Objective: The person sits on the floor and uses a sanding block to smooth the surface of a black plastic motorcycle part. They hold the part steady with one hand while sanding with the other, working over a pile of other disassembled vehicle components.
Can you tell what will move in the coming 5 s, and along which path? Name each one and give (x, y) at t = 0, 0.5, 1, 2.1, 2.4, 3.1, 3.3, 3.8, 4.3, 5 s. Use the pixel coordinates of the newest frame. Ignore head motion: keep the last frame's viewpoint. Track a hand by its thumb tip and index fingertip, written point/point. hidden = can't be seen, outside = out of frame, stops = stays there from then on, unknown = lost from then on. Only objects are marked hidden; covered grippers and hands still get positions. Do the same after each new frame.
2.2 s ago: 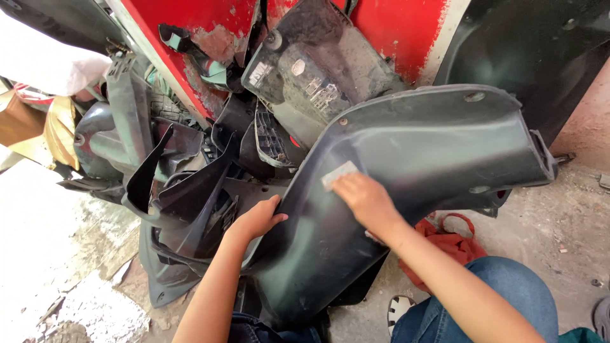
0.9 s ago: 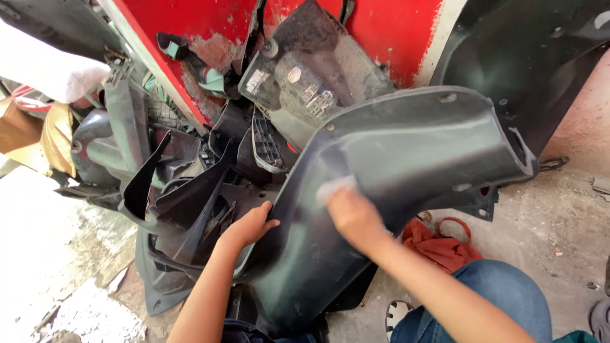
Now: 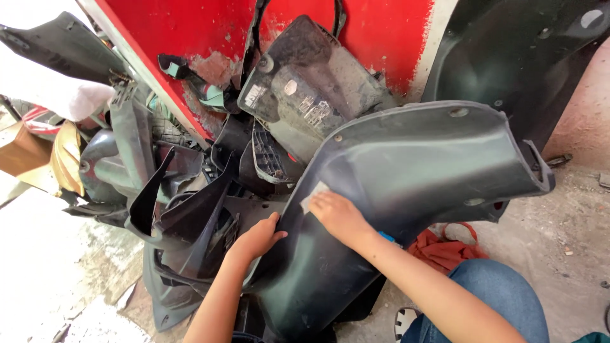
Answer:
black plastic motorcycle panel with flag sticker: (368, 194) (368, 193) (370, 192) (367, 195) (365, 194) (348, 188) (340, 188) (341, 189) (329, 186) (326, 186)
folded grey sandpaper: (315, 197) (326, 176) (317, 195) (317, 208) (305, 241) (325, 214) (312, 231) (328, 207) (341, 204) (323, 238)
left hand: (286, 235)/(276, 224) (286, 234)/(276, 222) (287, 232)/(276, 221) (286, 232)/(274, 221) (285, 232)/(274, 222) (276, 228)/(265, 217) (274, 229)/(263, 217) (274, 228)/(263, 217) (269, 228)/(258, 216) (267, 227)/(256, 216)
right hand: (320, 212)/(312, 204) (331, 192)/(324, 182) (316, 215)/(312, 208) (319, 231)/(312, 211) (310, 263)/(301, 252) (331, 230)/(320, 214) (320, 252)/(308, 232) (325, 233)/(316, 220) (343, 225)/(334, 214) (335, 250)/(322, 242)

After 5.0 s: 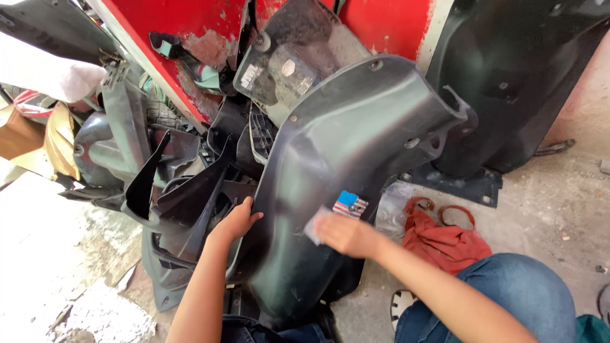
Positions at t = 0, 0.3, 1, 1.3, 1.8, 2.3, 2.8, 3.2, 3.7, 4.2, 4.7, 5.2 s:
black plastic motorcycle panel with flag sticker: (322, 173) (320, 173) (317, 174) (317, 174) (317, 174) (318, 175) (324, 178) (324, 177) (327, 176) (339, 181) (346, 181) (346, 185)
folded grey sandpaper: (317, 226) (334, 202) (344, 189) (330, 210) (341, 206) (362, 181) (354, 179) (363, 169) (377, 158) (449, 136) (455, 142) (478, 156)
left hand: (262, 214)/(251, 203) (262, 215)/(250, 206) (260, 216)/(249, 207) (260, 215)/(249, 207) (258, 215)/(248, 205) (260, 215)/(249, 205) (263, 217)/(254, 207) (263, 216)/(254, 205) (266, 216)/(254, 206) (271, 216)/(261, 204) (259, 232)/(249, 229) (256, 222)/(246, 226)
right hand: (330, 238)/(317, 230) (336, 218)/(332, 205) (345, 213)/(336, 201) (341, 226)/(330, 215) (347, 220)/(338, 206) (363, 199)/(354, 186) (351, 194)/(352, 179) (357, 190)/(349, 177) (366, 182)/(356, 169) (474, 120)/(470, 117) (473, 117)/(476, 113) (488, 128)/(494, 126)

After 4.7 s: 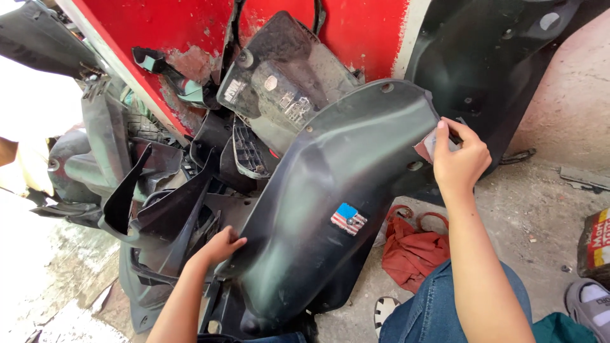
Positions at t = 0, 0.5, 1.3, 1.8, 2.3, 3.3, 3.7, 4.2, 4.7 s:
black plastic motorcycle panel with flag sticker: (330, 187) (331, 190) (292, 222) (296, 226) (306, 227) (315, 215) (314, 208) stops
folded grey sandpaper: (429, 146) (450, 159) (427, 219) (424, 214) (405, 203) (344, 196) (362, 136) (364, 144) (375, 138)
left hand: (246, 241)/(236, 238) (242, 230)/(233, 235) (206, 218)/(195, 219) (210, 228)/(201, 232) (234, 246)/(229, 252) (290, 193)/(280, 184) (293, 175)/(282, 176) stops
right hand: (443, 123)/(446, 120) (458, 133)/(463, 132) (409, 207)/(423, 218) (406, 198)/(419, 203) (396, 192)/(413, 193) (337, 188)/(334, 194) (362, 154)/(355, 146) (364, 158)/(363, 148) (380, 153)/(378, 143)

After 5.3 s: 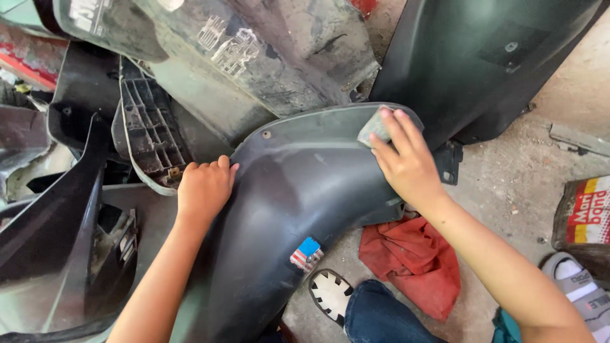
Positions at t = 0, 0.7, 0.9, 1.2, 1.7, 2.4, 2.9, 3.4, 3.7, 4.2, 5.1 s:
folded grey sandpaper: (377, 128) (408, 116) (400, 122) (400, 114) (378, 133) (396, 111) (392, 119) (374, 135) (363, 134) (354, 130) (345, 129)
right hand: (377, 153)/(373, 138) (397, 141)/(403, 125) (391, 148)/(396, 133) (393, 141)/(398, 125) (371, 158)/(373, 144) (389, 136)/(390, 122) (387, 142)/(389, 132) (370, 163)/(368, 151) (363, 159)/(361, 148) (355, 156)/(351, 143) (346, 154)/(343, 141)

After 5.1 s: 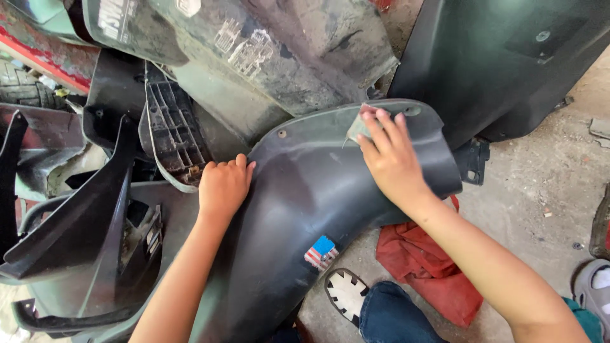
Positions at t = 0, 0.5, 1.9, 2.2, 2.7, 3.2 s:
folded grey sandpaper: (364, 125) (373, 105) (346, 123) (345, 118) (332, 130) (331, 130)
right hand: (365, 151)/(362, 137) (371, 132)/(368, 117) (351, 147)/(348, 137) (346, 138)/(343, 131) (328, 147)/(333, 122) (342, 158)/(329, 142)

